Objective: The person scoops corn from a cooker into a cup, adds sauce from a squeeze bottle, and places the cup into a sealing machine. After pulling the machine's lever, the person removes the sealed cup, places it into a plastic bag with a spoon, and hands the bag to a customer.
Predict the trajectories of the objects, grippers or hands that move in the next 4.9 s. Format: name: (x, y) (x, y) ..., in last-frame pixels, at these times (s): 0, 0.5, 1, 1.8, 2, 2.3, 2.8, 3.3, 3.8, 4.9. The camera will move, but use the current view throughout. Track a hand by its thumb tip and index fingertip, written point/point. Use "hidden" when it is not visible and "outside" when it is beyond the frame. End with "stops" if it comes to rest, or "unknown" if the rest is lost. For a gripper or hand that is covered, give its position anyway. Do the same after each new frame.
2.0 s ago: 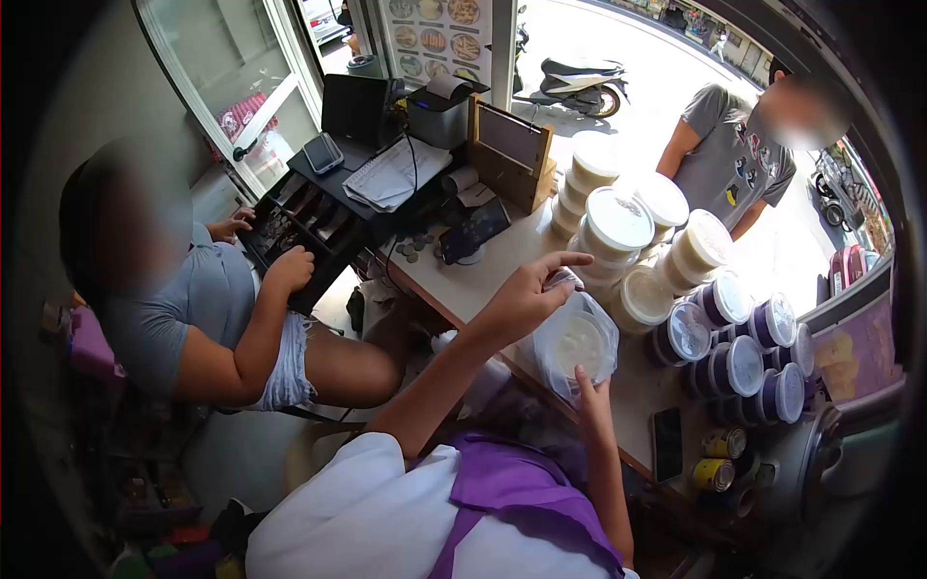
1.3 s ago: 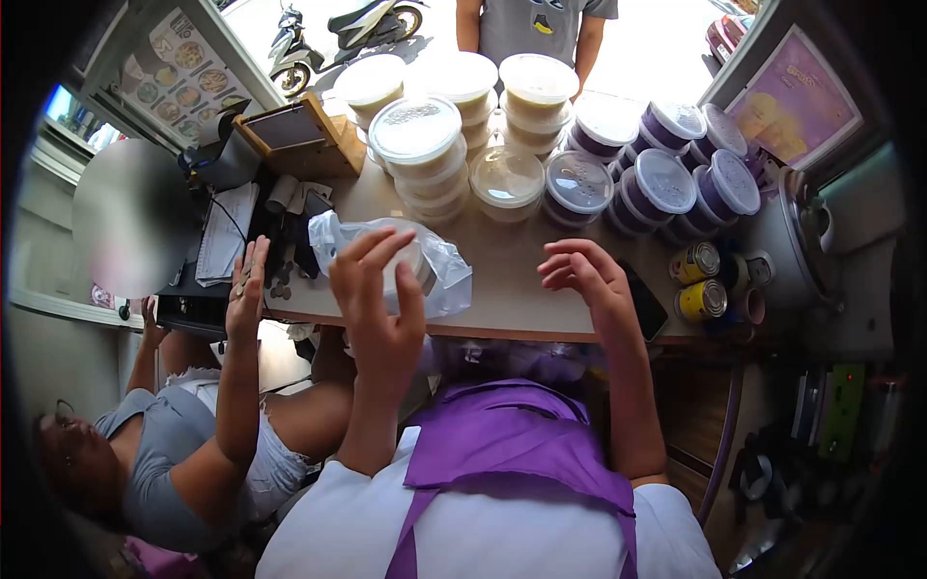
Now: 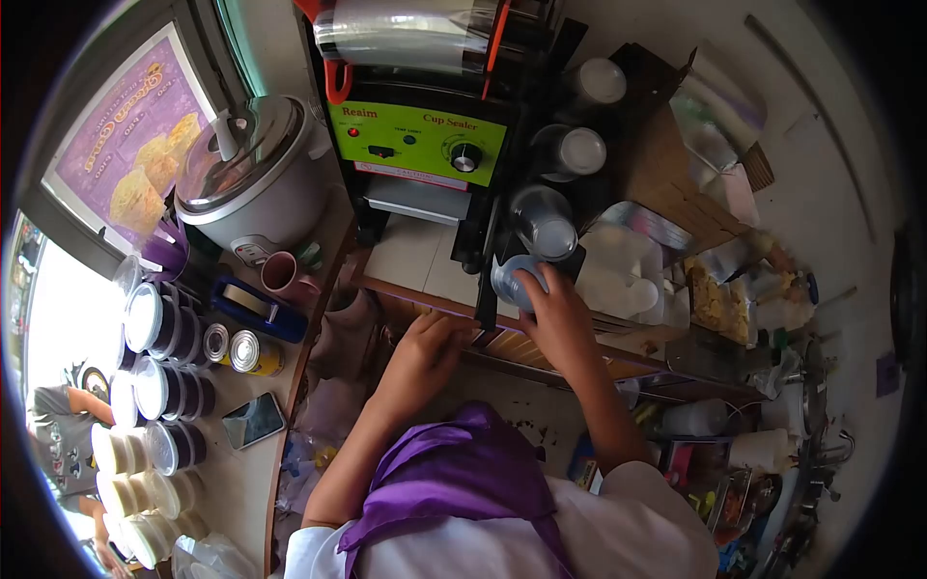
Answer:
clear plastic cup: (519, 279) (556, 300) (465, 346) (125, 440) (121, 428) (123, 409) (127, 386) (133, 375) (133, 362) (143, 354)
metal cooker lid with white handle: (239, 149) (239, 149) (239, 149) (223, 152) (215, 139) (219, 139) (219, 132) stops
wire strainer ladle with red handle: hidden hidden hidden hidden hidden hidden hidden (349, 112) (356, 116) (343, 31)
left hand: (459, 341)/(471, 323) (506, 309)/(502, 270) (463, 436)/(447, 291) (128, 457)/(120, 420) (122, 445)/(116, 412) (120, 424)/(119, 393) (123, 391)/(126, 362) (125, 383)/(131, 353) (125, 375)/(134, 348) (145, 373)/(140, 339)
right hand: (527, 314)/(521, 276) (567, 335)/(580, 286) (506, 397)/(527, 308) (220, 126)/(223, 107) (210, 113)/(214, 97) (215, 116)/(221, 105) (242, 80)/(243, 76) (354, 147)/(364, 137) (351, 172)/(359, 155) (305, 69)/(304, 67)

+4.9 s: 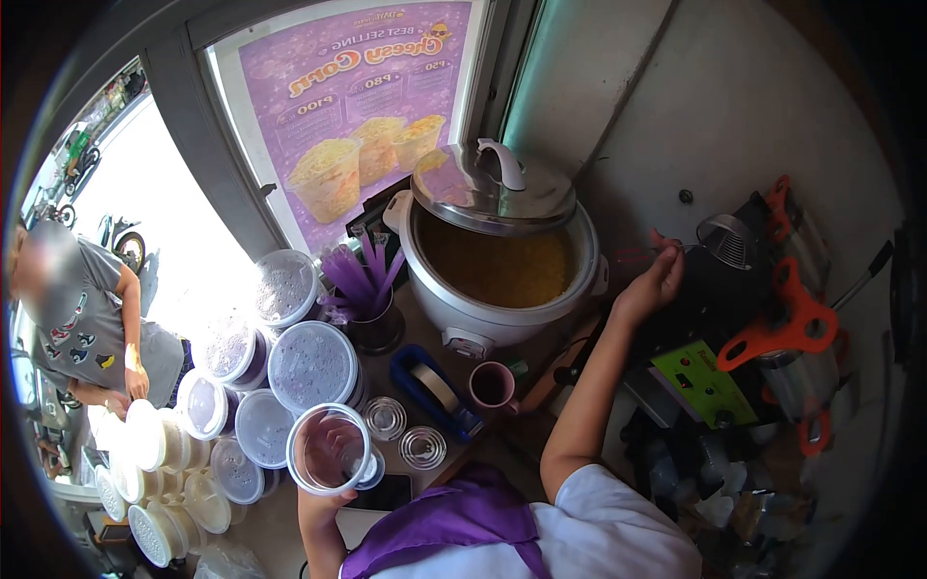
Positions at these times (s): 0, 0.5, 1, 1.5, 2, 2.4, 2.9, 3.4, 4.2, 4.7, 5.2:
clear plastic cup: (335, 452) (392, 445) (408, 442) (437, 332) (463, 223) (485, 225) (497, 230) (484, 234) (430, 331) (419, 340) (432, 317)
wire strainer ladle with red handle: (717, 243) (557, 268) (530, 277) (513, 278) (542, 290) (555, 247) (519, 235) (503, 228) (525, 277) (514, 285) (502, 276)
left hand: (358, 499)/(314, 408) (414, 495)/(384, 403) (417, 480)/(390, 405) (455, 355)/(409, 283) (474, 257)/(479, 218) (523, 272)/(492, 207) (518, 263)/(463, 199) (514, 276)/(453, 200) (452, 376)/(398, 285) (443, 393)/(391, 291) (448, 360)/(408, 282)
right hand: (670, 247)/(660, 233) (624, 306)/(621, 310) (529, 283)/(537, 283) (568, 319)/(562, 323) (590, 348)/(576, 343) (618, 332)/(598, 322) (617, 333)/(604, 294) (614, 336)/(595, 292) (592, 296)/(588, 295) (522, 282)/(522, 292) (574, 310)/(564, 320)

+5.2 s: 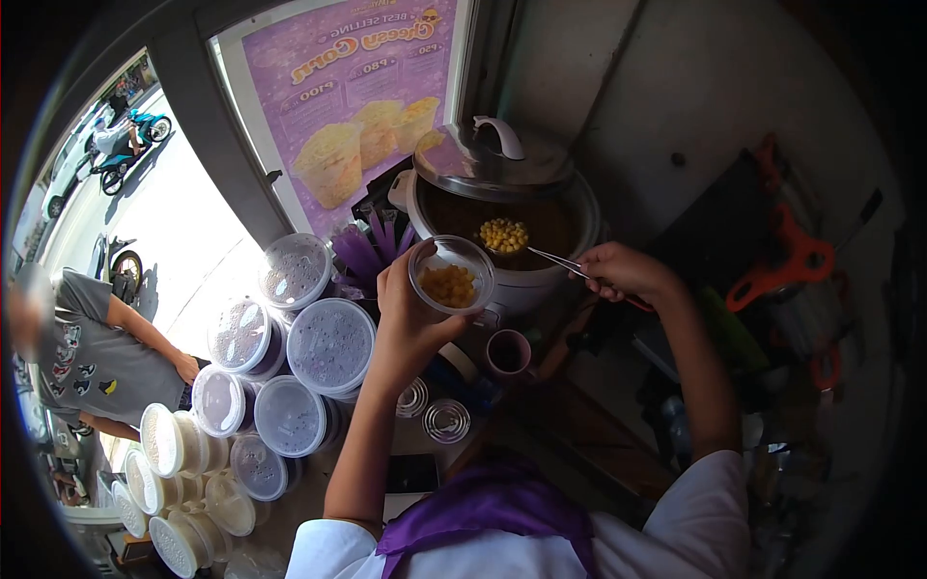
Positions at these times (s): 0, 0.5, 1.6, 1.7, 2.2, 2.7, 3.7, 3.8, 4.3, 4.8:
clear plastic cup: (452, 278) (452, 258) (514, 214) (513, 212) (510, 212) stops
wire strainer ladle with red handle: (511, 240) (547, 232) (538, 208) (535, 207) (529, 203) (527, 199) (521, 206) (523, 198) (538, 184) (531, 187)
left hand: (471, 319)/(426, 246) (475, 292)/(432, 227) (535, 240)/(489, 189) (534, 239)/(485, 190) (530, 237)/(489, 194) (528, 234)/(482, 190) (521, 240)/(471, 186) (520, 241)/(471, 188) (522, 242)/(471, 190) (527, 238)/(477, 186)
right hand: (584, 267)/(575, 278) (603, 282)/(592, 289) (619, 276)/(603, 269) (617, 270)/(603, 260) (610, 265)/(597, 243) (605, 265)/(597, 248) (604, 271)/(593, 250) (605, 268)/(596, 247) stops

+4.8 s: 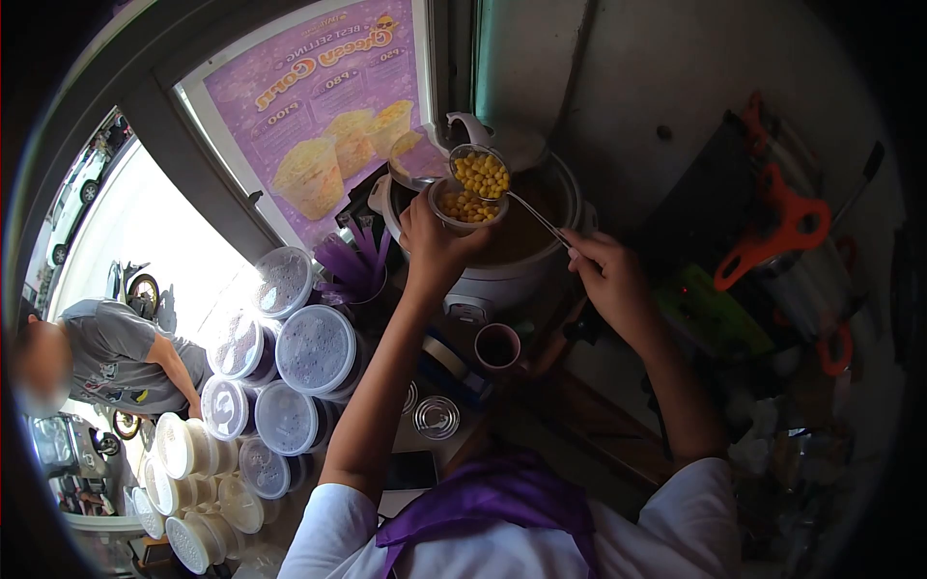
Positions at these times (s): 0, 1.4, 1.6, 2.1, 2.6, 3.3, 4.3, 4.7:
clear plastic cup: (468, 206) (466, 205) (467, 206) (458, 209) (425, 240) (417, 254) (395, 302) (378, 341)
wire strainer ladle with red handle: (485, 178) (488, 176) (491, 177) (535, 180) (520, 227) (669, 98) hidden hidden
left hand: (492, 230)/(438, 184) (491, 230)/(438, 184) (491, 230)/(440, 184) (482, 235)/(428, 189) (452, 265)/(395, 219) (447, 281)/(386, 231) (432, 340)/(367, 274) (418, 382)/(354, 312)
right hand: (575, 253)/(562, 228) (567, 261)/(558, 234) (568, 264)/(555, 243) (588, 268)/(573, 251) (581, 295)/(577, 272) (625, 163)/(622, 151) (493, 122)/(502, 123) (462, 134)/(471, 128)

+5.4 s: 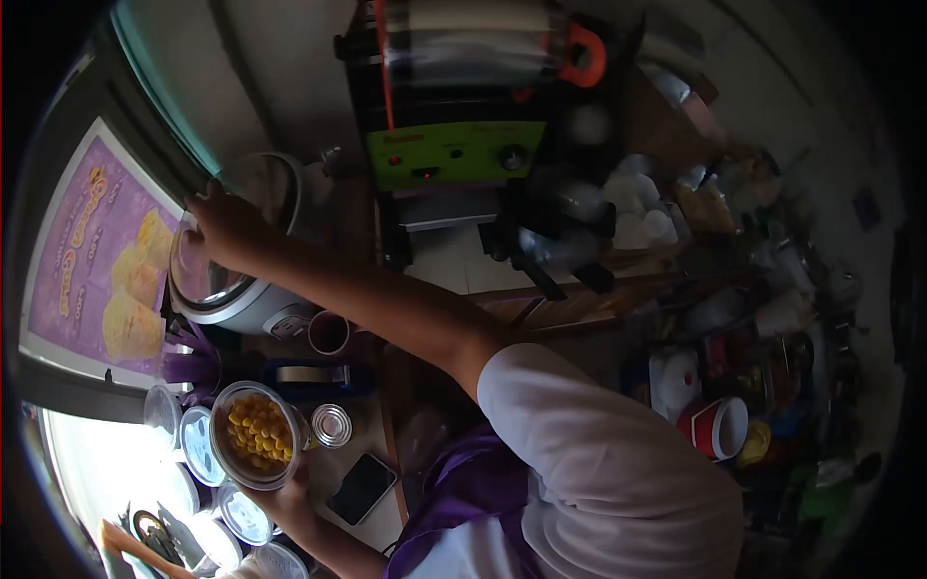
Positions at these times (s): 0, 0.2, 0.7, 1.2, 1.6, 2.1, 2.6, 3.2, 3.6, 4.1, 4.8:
clear plastic cup: (258, 434) (344, 445) (600, 350) (630, 335) (627, 339) (632, 335) (622, 319) (612, 312) (612, 312) (623, 310) (627, 312)
metal cooker lid with white handle: (225, 239) (294, 209) hidden hidden hidden hidden hidden hidden hidden hidden hidden
small white spoon: hidden hidden hidden hidden hidden hidden hidden (616, 303) (624, 301) (632, 310) (635, 305)
left hand: (295, 453)/(230, 433) (380, 457)/(301, 418) (619, 369)/(578, 337) (642, 348)/(618, 326) (638, 353)/(617, 330) (643, 346)/(619, 330) (634, 328)/(608, 314) (623, 323)/(599, 306) (623, 320)/(600, 306) (634, 320)/(611, 303) (637, 323)/(616, 304)
right hand: (192, 239)/(199, 210) (448, 374)/(449, 367) (628, 298)/(628, 296) (618, 270)/(616, 266) (612, 275)/(609, 270) (613, 286)/(608, 281) (614, 289)/(611, 285) (619, 297)/(615, 299) (632, 308)/(628, 311) (644, 315)/(642, 312) (645, 312)/(644, 308)

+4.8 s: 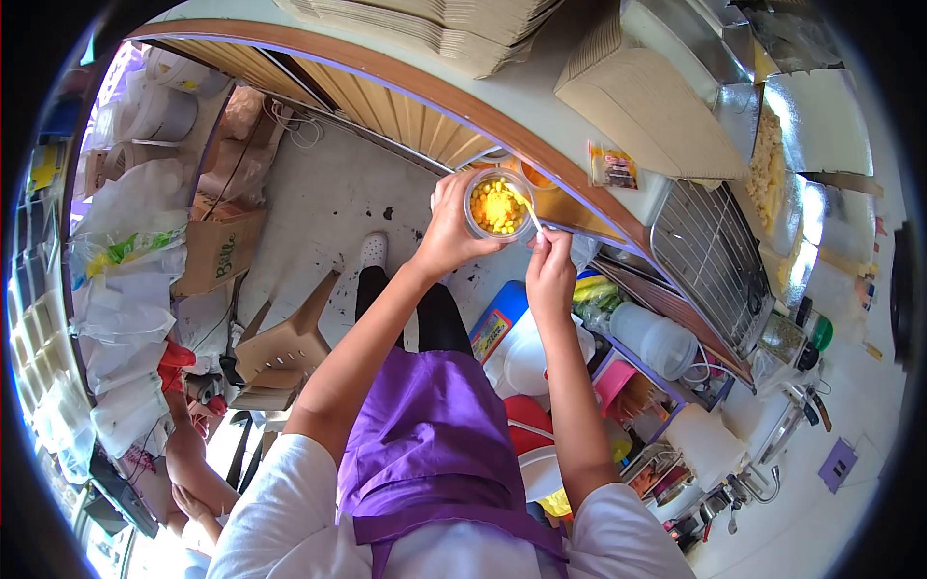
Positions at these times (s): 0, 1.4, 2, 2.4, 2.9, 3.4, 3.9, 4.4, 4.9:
clear plastic cup: (498, 206) (528, 341) (755, 291) (739, 258) (750, 266) (760, 272) (766, 271) stops
squeeze bottle of cream-colored sauce: hidden (830, 299) (830, 299) (829, 305) (846, 331) (864, 450) (791, 393) (817, 373) (830, 354)
left hand: (504, 242)/(486, 172) (508, 392)/(532, 293) (734, 336)/(765, 253) (727, 300)/(744, 216) (737, 312)/(754, 220) (736, 313)/(772, 234) (732, 295)/(771, 222) stops
right hand: (538, 239)/(542, 232) (531, 347)/(531, 353) (859, 378)/(856, 370) (831, 316)/(839, 312) (854, 334)/(856, 339) unknown

